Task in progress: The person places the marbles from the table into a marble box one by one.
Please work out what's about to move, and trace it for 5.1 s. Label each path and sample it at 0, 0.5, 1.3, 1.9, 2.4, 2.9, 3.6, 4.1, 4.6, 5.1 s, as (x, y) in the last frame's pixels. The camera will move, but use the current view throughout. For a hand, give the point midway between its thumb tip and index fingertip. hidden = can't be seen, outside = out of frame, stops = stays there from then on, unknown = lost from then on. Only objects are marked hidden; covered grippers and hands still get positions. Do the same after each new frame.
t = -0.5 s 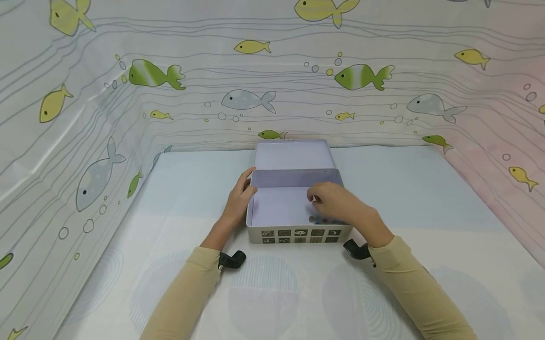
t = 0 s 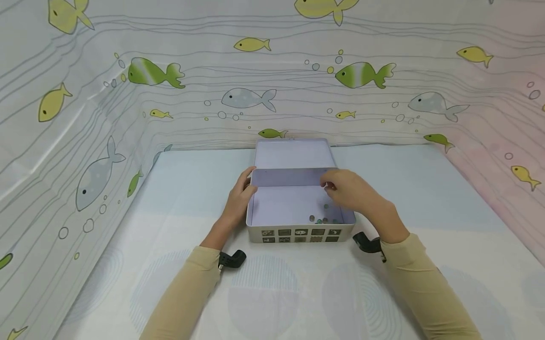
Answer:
green glass marble: hidden (357, 208) (355, 204) (354, 198) (348, 184) (332, 183) (311, 198) (308, 207) (305, 219) (305, 219)
right hand: (320, 188) (344, 182) (353, 205) (352, 196) (343, 185) (328, 184) (309, 199) (307, 209) (307, 206) (323, 195)

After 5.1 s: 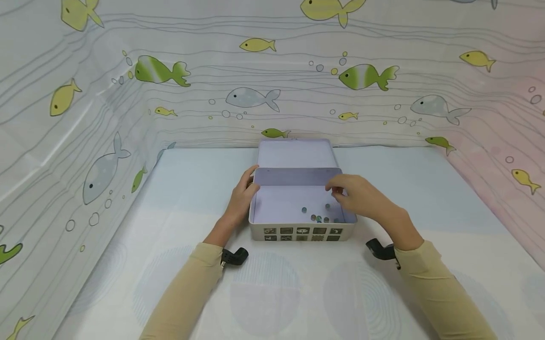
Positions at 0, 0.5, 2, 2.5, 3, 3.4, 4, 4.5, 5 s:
blue glass marble: (365, 209) (365, 209) (365, 203) (363, 187) (342, 186) (326, 193) (314, 203) stops
right hand: (326, 194) (349, 183) (362, 205) (357, 190) (336, 189) (319, 198) (306, 208) stops

